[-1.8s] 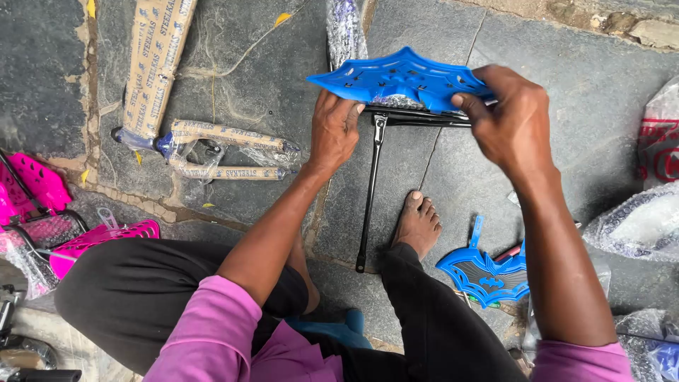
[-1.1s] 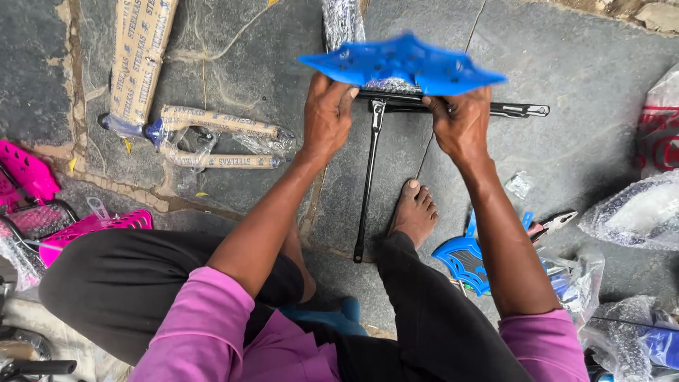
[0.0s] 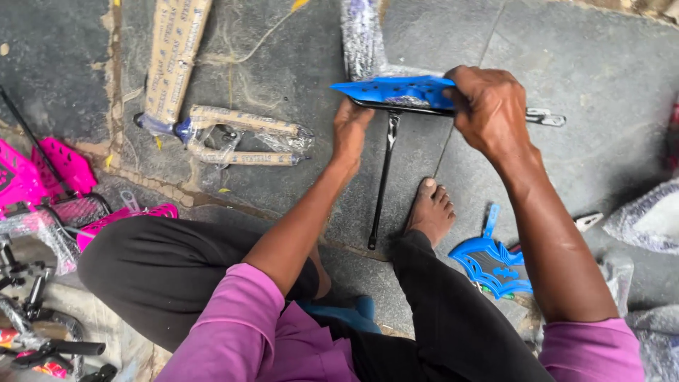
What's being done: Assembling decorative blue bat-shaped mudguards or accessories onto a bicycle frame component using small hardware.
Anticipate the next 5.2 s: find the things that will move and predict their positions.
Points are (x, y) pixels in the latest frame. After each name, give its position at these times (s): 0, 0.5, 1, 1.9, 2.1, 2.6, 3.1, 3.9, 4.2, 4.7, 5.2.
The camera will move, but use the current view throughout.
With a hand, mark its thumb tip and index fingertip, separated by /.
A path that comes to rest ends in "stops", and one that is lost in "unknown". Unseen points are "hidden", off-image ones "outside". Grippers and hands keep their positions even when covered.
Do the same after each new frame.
blue bat-shaped guard: (403, 90) (434, 72) (429, 91) stops
black carrier rack with bubble-wrapped seat: (403, 106) (442, 99) (433, 115) stops
small clear plastic hardware packet: (540, 184) (540, 184) (530, 194) (496, 228) (493, 226) (502, 232) (488, 241) (508, 239) (514, 239) (518, 248) (507, 236)
left hand: (371, 109)/(370, 93) (392, 101)/(388, 96) (486, 217)/(487, 193) (544, 237)/(542, 237) (545, 251)/(548, 238) (540, 255)/(544, 255) (537, 244)/(534, 246) (545, 261)/(536, 251) (550, 255)/(546, 246) (548, 264)/(545, 255) (534, 248)/(535, 231)
right hand: (448, 90)/(447, 89) (571, 215)/(582, 211) (560, 204)/(564, 203) (566, 262)/(599, 256) (555, 255)/(576, 245) (557, 260)/(587, 245) (547, 260)/(550, 253) (561, 262)/(592, 252) (593, 269)/(642, 260) (589, 256)/(617, 248) (534, 255)/(544, 236)

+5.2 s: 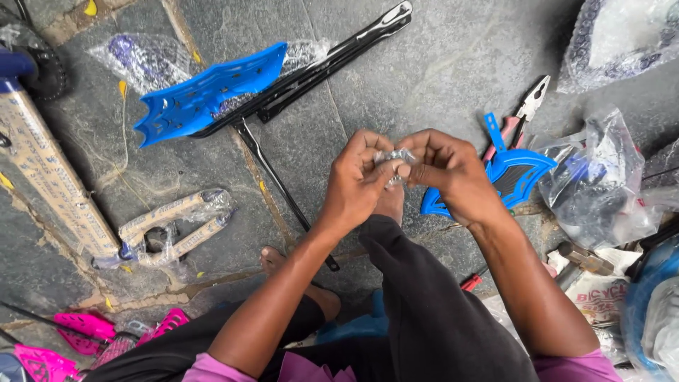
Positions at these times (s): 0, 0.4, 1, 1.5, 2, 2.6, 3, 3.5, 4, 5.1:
blue bat-shaped guard: (212, 93) (212, 93) (212, 93) (212, 93) (212, 93) (212, 93) (212, 93) (212, 93) (212, 93) (301, 179)
black carrier rack with bubble-wrapped seat: (260, 102) (260, 102) (260, 102) (260, 102) (260, 102) (260, 102) (246, 93) (249, 110) stops
small clear plastic hardware packet: (394, 161) (398, 156) (404, 147) (383, 162) (246, 224) (260, 227) stops
bunch of small screws and nuts: hidden hidden hidden (403, 155) (435, 95) (420, 98) (409, 99) stops
left hand: (398, 163)/(389, 145) (391, 151)/(393, 145) (398, 148)/(399, 143) (395, 158)/(388, 145) (239, 216)/(239, 220) (208, 161)/(217, 160) (281, 175)/(267, 156) (307, 196)/(295, 178) (273, 193)/(269, 184) (254, 178)/(231, 174)
right hand: (405, 168)/(403, 145) (417, 150)/(412, 136) (422, 131)/(409, 142) (411, 125)/(390, 139) (441, 107)/(434, 90) (385, 82)/(383, 73) (427, 103)/(430, 92) (438, 87)/(441, 81) (444, 94)/(450, 87) (255, 150)/(254, 146)

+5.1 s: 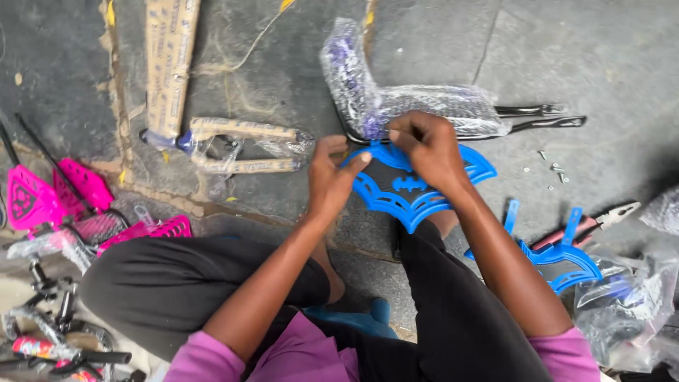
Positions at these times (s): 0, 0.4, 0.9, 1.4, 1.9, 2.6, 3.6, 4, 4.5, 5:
black carrier rack with bubble-wrapped seat: (408, 109) (407, 112) (400, 119) (393, 114) (393, 114) (399, 116) (406, 119) (398, 118) (409, 121) (409, 113)
left hand: (367, 156)/(343, 138) (373, 155)/(369, 128) (364, 137)/(363, 119) (356, 131)/(356, 122) (360, 147)/(352, 118) (367, 139)/(357, 136) (369, 152)/(377, 149) (366, 162)/(368, 147) (371, 160)/(374, 147) (367, 149)/(369, 149)
right hand: (393, 135)/(392, 130) (391, 155)/(389, 153) (389, 153)/(391, 149) (380, 144)/(385, 141) (383, 128)/(391, 126) (371, 160)/(372, 157) (367, 211)/(380, 153) (378, 200)/(380, 166) (389, 202)/(385, 173) (469, 200)/(473, 200)

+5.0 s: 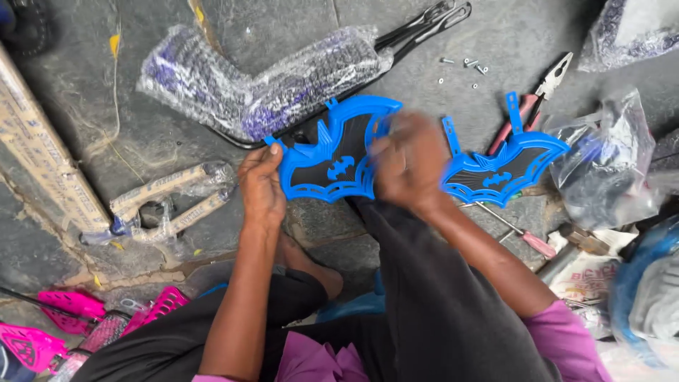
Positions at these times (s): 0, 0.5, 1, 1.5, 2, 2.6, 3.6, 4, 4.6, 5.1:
blue bat-shaped guard: (339, 157) (336, 160) (340, 166) (338, 172) (333, 168) stops
black carrier rack with bubble-wrapped seat: (286, 93) (282, 99) (301, 99) stops
left hand: (276, 147)/(280, 146) (273, 150)/(276, 145) (288, 152)/(279, 140) stops
right hand: (383, 148)/(384, 146) (443, 108)/(443, 94) (357, 140)/(354, 131) (343, 137)/(336, 133) (331, 129)/(324, 131) (327, 131)/(321, 134) (315, 136)/(311, 138) (309, 141)/(305, 143) (309, 151)/(306, 148) (325, 126)/(320, 130)

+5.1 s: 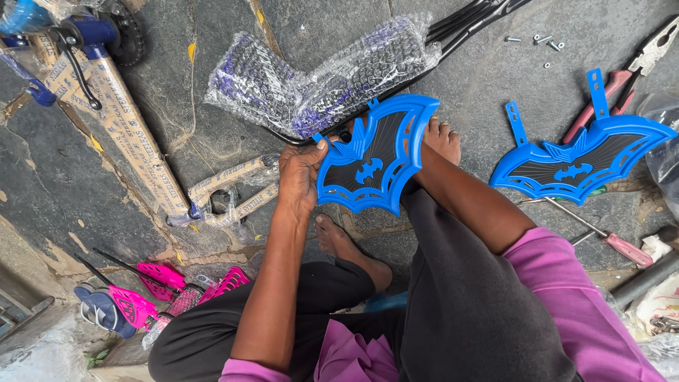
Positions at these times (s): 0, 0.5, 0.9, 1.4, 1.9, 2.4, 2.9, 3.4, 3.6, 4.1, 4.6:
right hand: (369, 118)/(365, 122) (354, 145)/(354, 142) (351, 141)/(354, 142) (362, 152)/(366, 145) (378, 157)/(385, 140) (388, 150)/(402, 122) (394, 148)/(410, 114) (396, 146)/(412, 115) (425, 151)/(439, 121) (441, 162)/(456, 132) (455, 166)/(470, 137)

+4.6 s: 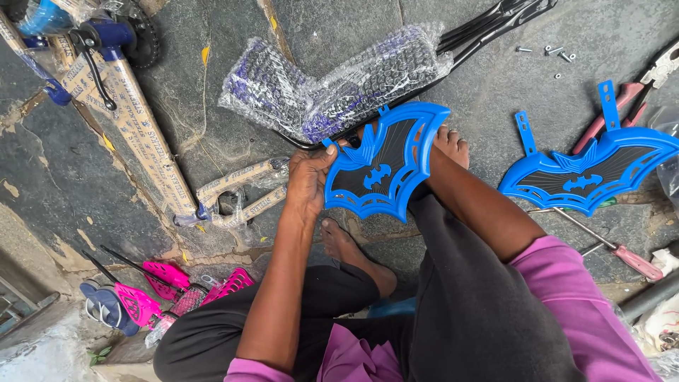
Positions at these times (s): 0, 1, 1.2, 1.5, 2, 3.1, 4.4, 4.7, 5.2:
blue bat-shaped guard: (379, 163) (379, 160) (379, 160) (379, 159) (382, 161) (388, 158) (350, 149) (340, 152) (340, 154)
black carrier rack with bubble-wrapped seat: (346, 90) (346, 86) (346, 86) (346, 86) (350, 89) (355, 86) (292, 93) stops
left hand: (336, 148)/(336, 143) (334, 144)/(332, 136) (335, 144)/(331, 134) (336, 144)/(334, 136) (338, 147)/(328, 131) (342, 144)/(330, 125) (365, 159)/(332, 117) (355, 151)/(332, 125) (354, 153)/(338, 128)
right hand: (466, 170)/(481, 141) (466, 182)/(481, 156) (470, 183)/(485, 157) (466, 185)/(482, 160) (410, 151)/(425, 125) (406, 130)/(417, 121) (366, 79)/(367, 69) (366, 119)/(369, 111) (357, 117)/(358, 112)

